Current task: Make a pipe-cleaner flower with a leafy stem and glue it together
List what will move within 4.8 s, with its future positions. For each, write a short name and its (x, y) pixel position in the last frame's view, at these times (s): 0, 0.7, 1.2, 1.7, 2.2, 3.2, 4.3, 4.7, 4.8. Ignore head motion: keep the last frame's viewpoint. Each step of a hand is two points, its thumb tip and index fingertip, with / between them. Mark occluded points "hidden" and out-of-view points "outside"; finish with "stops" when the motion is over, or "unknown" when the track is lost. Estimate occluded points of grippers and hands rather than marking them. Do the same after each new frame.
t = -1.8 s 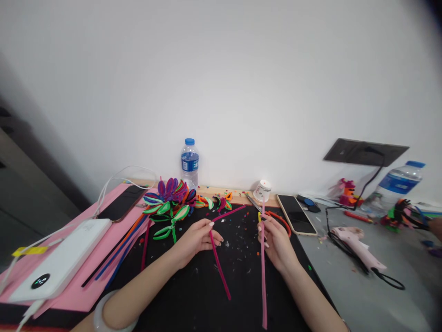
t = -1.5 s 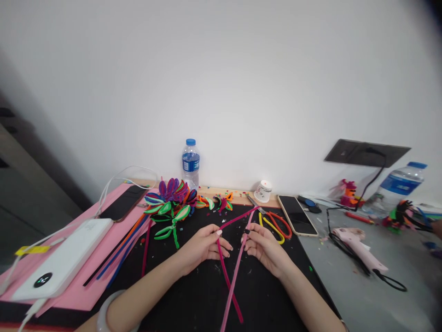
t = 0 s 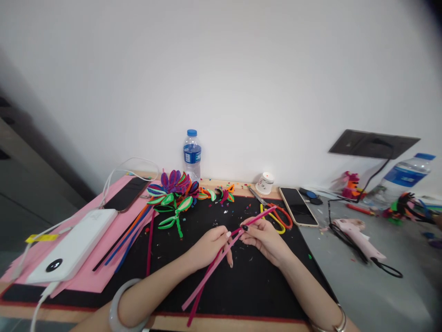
magenta pipe cleaner: (221, 247) (225, 256) (225, 258) (216, 254) (213, 260) (214, 261) (228, 260) (235, 255) (237, 253)
light pink pipe cleaner: (224, 253) (226, 258) (227, 260) (218, 255) (215, 260) (214, 263) (230, 261) (237, 256) (239, 254)
left hand: (234, 232)/(231, 245) (231, 253)/(243, 254) (233, 254)/(241, 255) (235, 237)/(240, 238) (237, 236)/(238, 251) (239, 242)/(238, 258) (244, 258)/(238, 282) stops
right hand: (245, 227)/(242, 225) (239, 230)/(237, 231) (251, 219)/(249, 227) (246, 221)/(242, 231) (242, 227)/(238, 237) (246, 224)/(243, 230) (255, 215)/(253, 223) (260, 212)/(259, 219) (263, 211)/(263, 218)

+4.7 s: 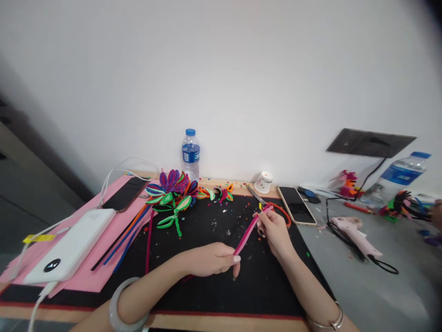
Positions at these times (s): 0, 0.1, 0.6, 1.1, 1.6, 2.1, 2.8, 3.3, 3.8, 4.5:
magenta pipe cleaner: (233, 254) (235, 251) (247, 236) (265, 228) (267, 240) (236, 240) (220, 208) (213, 212) (214, 212) (209, 213)
light pink pipe cleaner: (235, 255) (237, 252) (249, 238) (266, 231) (269, 243) (237, 243) (220, 206) (215, 212) stops
left hand: (241, 256)/(235, 280) (241, 255)/(236, 279) (240, 256)/(236, 281) (239, 257)/(235, 280) (237, 254)/(243, 255) (235, 248)/(240, 258) (218, 214)/(220, 223) (223, 218)/(220, 222) (223, 219)/(218, 223) (218, 218)/(212, 224)
right hand: (258, 211)/(258, 218) (261, 210)/(261, 217) (273, 206)/(273, 214) (293, 203)/(292, 206) (289, 203)/(289, 208) (265, 208)/(262, 209) (240, 233)/(236, 231) (223, 255)/(215, 257) (223, 259)/(212, 256) (224, 257)/(215, 260)

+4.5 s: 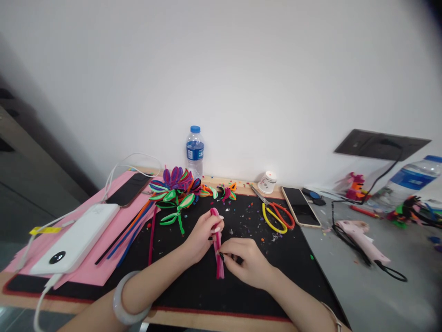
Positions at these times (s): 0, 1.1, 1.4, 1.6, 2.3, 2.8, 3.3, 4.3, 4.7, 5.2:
magenta pipe cleaner: (213, 211) (234, 235) (238, 221) (237, 209) (239, 219) (236, 221) (236, 220) (232, 196) (230, 196) (220, 187)
light pink pipe cleaner: (216, 211) (236, 240) (241, 226) (239, 212) (240, 220) (237, 223) (237, 222) (234, 198) (232, 198) (222, 188)
scissors with yellow and orange handles: (270, 207) (270, 207) (270, 207) (270, 207) (270, 207) (270, 207) (270, 207) (269, 205) (269, 205) (259, 206)
left hand: (223, 218)/(216, 222) (238, 252)/(242, 238) (242, 239)/(247, 222) (246, 226)/(244, 218) (244, 237)/(234, 233) (242, 230)/(240, 235) (243, 232)/(238, 234) (228, 203)/(224, 214) (227, 203)/(225, 213) (220, 195)/(219, 205)
right hand: (228, 257)/(219, 259) (236, 232)/(246, 241) (242, 222)/(247, 232) (243, 215)/(245, 226) (237, 219)/(244, 226) (238, 216)/(243, 226) (239, 214)/(244, 226) (275, 212)/(282, 203) (275, 219)/(278, 214) (254, 209)/(256, 218)

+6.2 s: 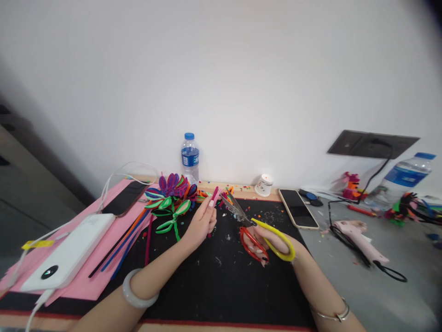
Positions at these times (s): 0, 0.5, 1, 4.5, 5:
magenta pipe cleaner: (215, 191) (221, 194) (229, 203) (213, 229) (213, 229)
light pink pipe cleaner: (218, 194) (224, 196) (231, 205) (213, 232) (213, 232)
scissors with yellow and orange handles: (251, 226) (251, 226) (252, 223) (259, 212) (259, 208)
bunch of multicolored pipe cleaners: (126, 238) (126, 238) (126, 238) (90, 198) (163, 220)
left hand: (214, 203)/(220, 199) (217, 206)/(223, 201) (224, 213)/(232, 212) (106, 198)/(100, 202) (182, 216)/(185, 220)
right hand: (254, 224)/(254, 248) (254, 224)/(256, 250) (256, 219)/(254, 246) (259, 217)/(267, 221) (261, 208)/(261, 206)

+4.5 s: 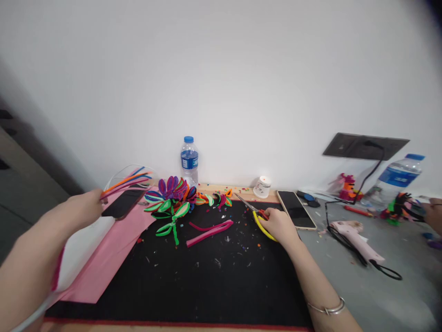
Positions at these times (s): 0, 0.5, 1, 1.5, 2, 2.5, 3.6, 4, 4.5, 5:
bunch of multicolored pipe cleaners: (93, 200) (165, 220) (216, 239) (215, 238) (213, 238) (211, 244) (210, 249) stops
left hand: (108, 201)/(102, 205) (183, 216)/(186, 221) (234, 241)/(234, 245) (228, 243)/(223, 245) (227, 235)/(228, 242) (227, 229)/(229, 239) (234, 230)/(233, 240) (236, 234)/(232, 242) (234, 231)/(234, 243) (233, 230)/(233, 243)
right hand: (259, 218)/(266, 223) (260, 209)/(259, 207) (261, 203)/(263, 212) (270, 200)/(272, 204) (272, 199)/(272, 207) (262, 203)/(263, 211) (247, 213)/(250, 223) (243, 218)/(246, 228) (247, 214)/(250, 221) (252, 211)/(254, 217)

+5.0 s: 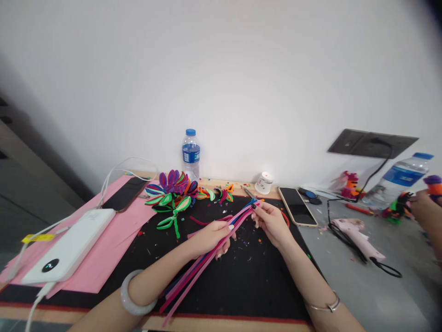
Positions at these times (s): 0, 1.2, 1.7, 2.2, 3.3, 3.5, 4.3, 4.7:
bunch of multicolored pipe cleaners: (212, 245) (208, 250) (208, 252) (208, 250) (210, 250) (210, 251) (208, 254) (208, 254)

